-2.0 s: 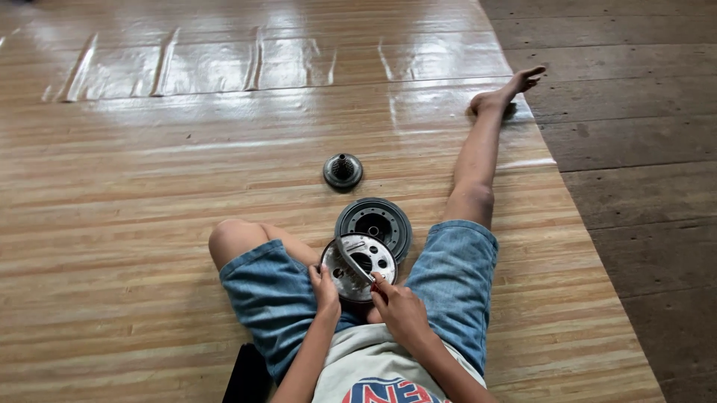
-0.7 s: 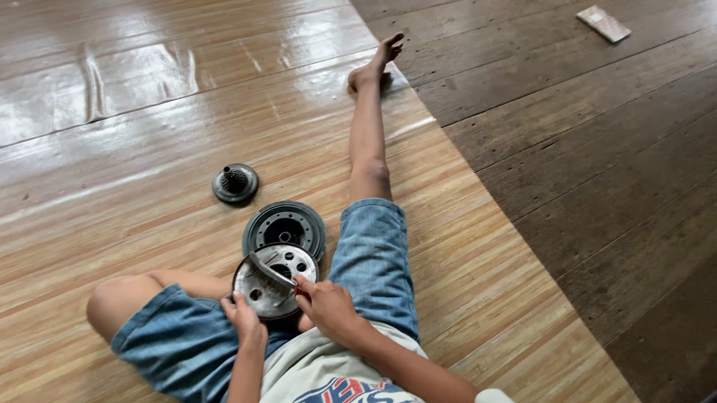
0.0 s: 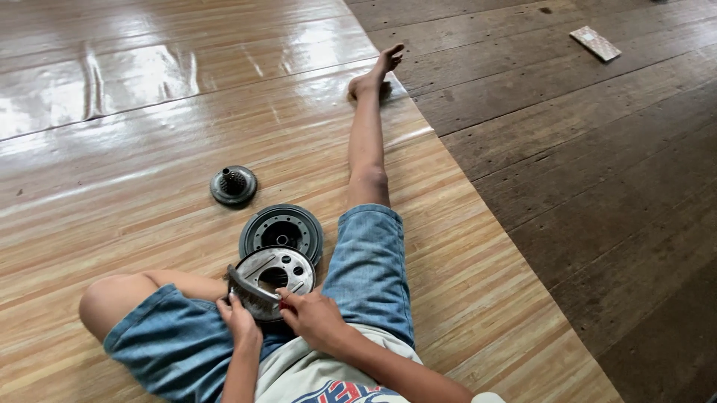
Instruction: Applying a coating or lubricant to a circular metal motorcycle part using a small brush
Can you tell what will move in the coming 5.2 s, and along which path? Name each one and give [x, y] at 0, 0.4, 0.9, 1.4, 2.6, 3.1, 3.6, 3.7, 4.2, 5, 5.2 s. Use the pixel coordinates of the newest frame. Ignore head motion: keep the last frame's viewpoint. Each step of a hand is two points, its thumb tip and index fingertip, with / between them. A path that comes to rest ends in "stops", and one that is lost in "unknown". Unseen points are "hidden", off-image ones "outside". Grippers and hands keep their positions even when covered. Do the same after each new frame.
wire brush with red handle: [267, 296] [279, 295] [289, 289] [299, 284] [311, 274] [317, 276] [291, 296] [292, 292] [302, 276] [289, 290] [296, 280]
left hand: [230, 297]/[234, 292] [238, 290]/[226, 296] [238, 292]/[226, 300] [237, 294]/[226, 302] [236, 295]/[223, 304] [237, 295]/[225, 302] [239, 295]/[227, 302] [238, 294]/[226, 302] [234, 292]/[222, 300] [240, 292]/[226, 298] [240, 293]/[228, 296]
right hand: [285, 311]/[278, 297] [290, 312]/[286, 292] [303, 305]/[298, 286] [309, 303]/[307, 283] [323, 290]/[322, 277] [342, 278]/[342, 290] [305, 308]/[305, 293] [306, 309]/[303, 290] [315, 291]/[317, 274] [302, 307]/[297, 290] [306, 299]/[305, 278]

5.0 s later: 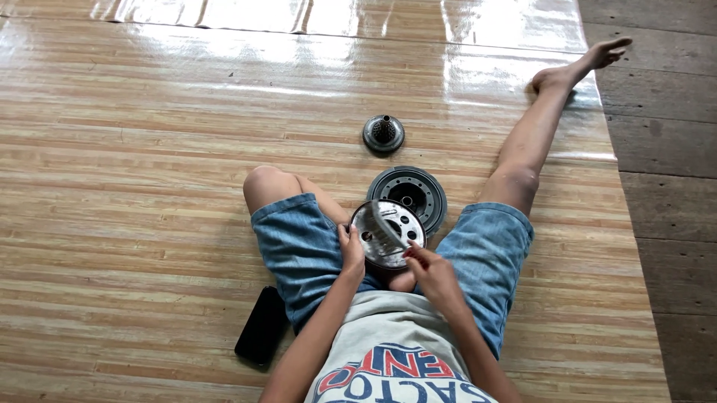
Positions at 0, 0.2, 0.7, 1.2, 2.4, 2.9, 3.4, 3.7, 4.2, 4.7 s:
wire brush with red handle: [399, 242] [409, 236] [398, 240] [393, 242] [412, 237] [413, 238] [424, 241] [424, 241] [479, 231] [484, 242]
right hand: [405, 262]/[406, 245] [412, 257]/[416, 239] [404, 261]/[407, 241] [398, 263]/[401, 243] [413, 254]/[419, 237] [416, 257]/[419, 243] [431, 257]/[436, 246] [437, 259]/[433, 249] [499, 250]/[498, 259] [500, 259]/[493, 259]

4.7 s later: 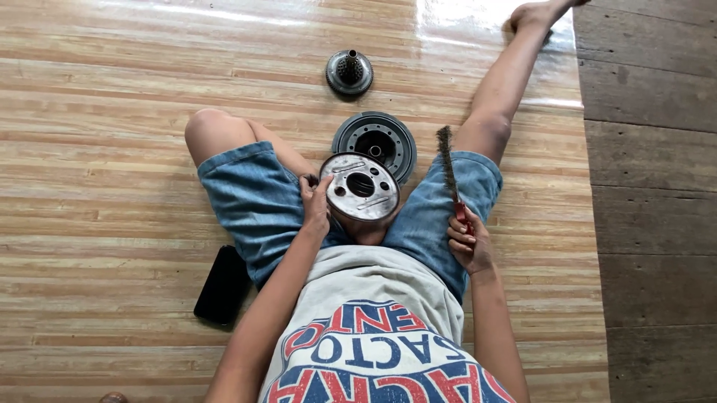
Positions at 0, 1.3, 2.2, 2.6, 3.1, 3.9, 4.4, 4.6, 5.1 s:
round silver metal plate with holes: [360, 187] [351, 189] [326, 166] stops
wire brush with red handle: [454, 191] [449, 188] [387, 208] [390, 197] [394, 202] [387, 209] [390, 200] [386, 209] [393, 202]
left hand: [329, 171]/[303, 171] [322, 166]/[312, 161] [303, 166]/[287, 161] [294, 168]/[288, 161] stops
right hand: [467, 209]/[461, 209] [462, 205]/[453, 202] [401, 235]/[403, 222] [402, 220]/[402, 199] [408, 219]/[410, 205] [405, 222]/[402, 210] [407, 214]/[404, 203] [405, 220]/[400, 210] [411, 216]/[407, 206]

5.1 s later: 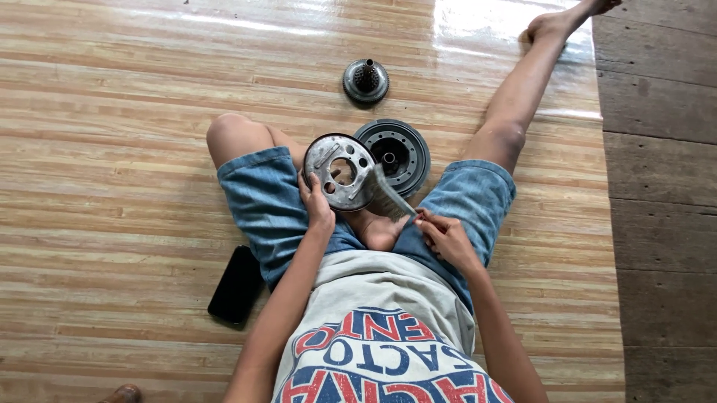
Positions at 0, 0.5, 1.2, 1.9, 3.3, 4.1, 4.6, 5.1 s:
left hand: [308, 171]/[302, 165] [308, 171]/[301, 166] [315, 171]/[304, 166] [313, 171]/[304, 165] [295, 171]/[305, 165] stops

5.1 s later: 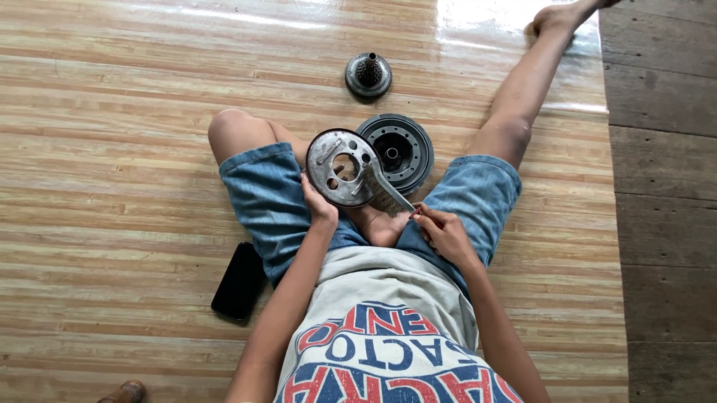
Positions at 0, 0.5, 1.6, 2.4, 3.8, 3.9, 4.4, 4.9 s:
wire brush with red handle: [403, 203] [400, 217] [407, 202] [401, 213] [403, 202] [401, 201] [406, 198] [400, 202]
right hand: [422, 217]/[418, 207] [418, 227]/[412, 222] [425, 215]/[421, 207] [422, 223]/[417, 211] [421, 216]/[415, 211] [420, 214]/[415, 209] [423, 211]/[420, 203] [419, 213]/[415, 206]

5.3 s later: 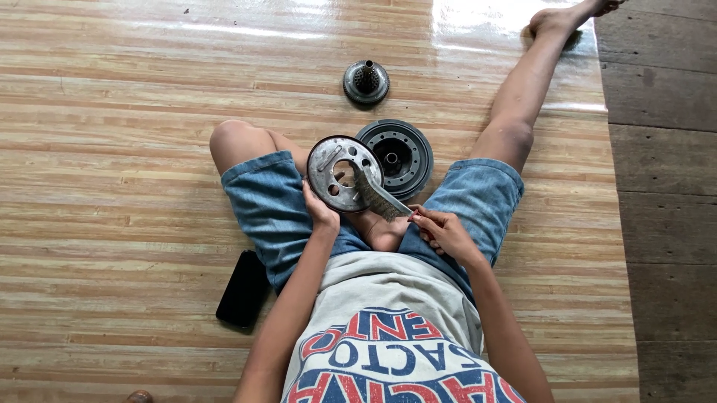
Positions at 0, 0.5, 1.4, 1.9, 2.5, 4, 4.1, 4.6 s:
wire brush with red handle: [400, 207] [406, 200] [412, 210] [411, 219] [406, 214] [398, 219] [394, 223] [389, 220]
right hand: [418, 217]/[415, 207] [423, 213]/[420, 203] [430, 230]/[430, 214] [429, 236]/[428, 223] [426, 233]/[424, 217] [419, 235]/[411, 231] [416, 236]/[409, 229] [407, 233]/[399, 226]

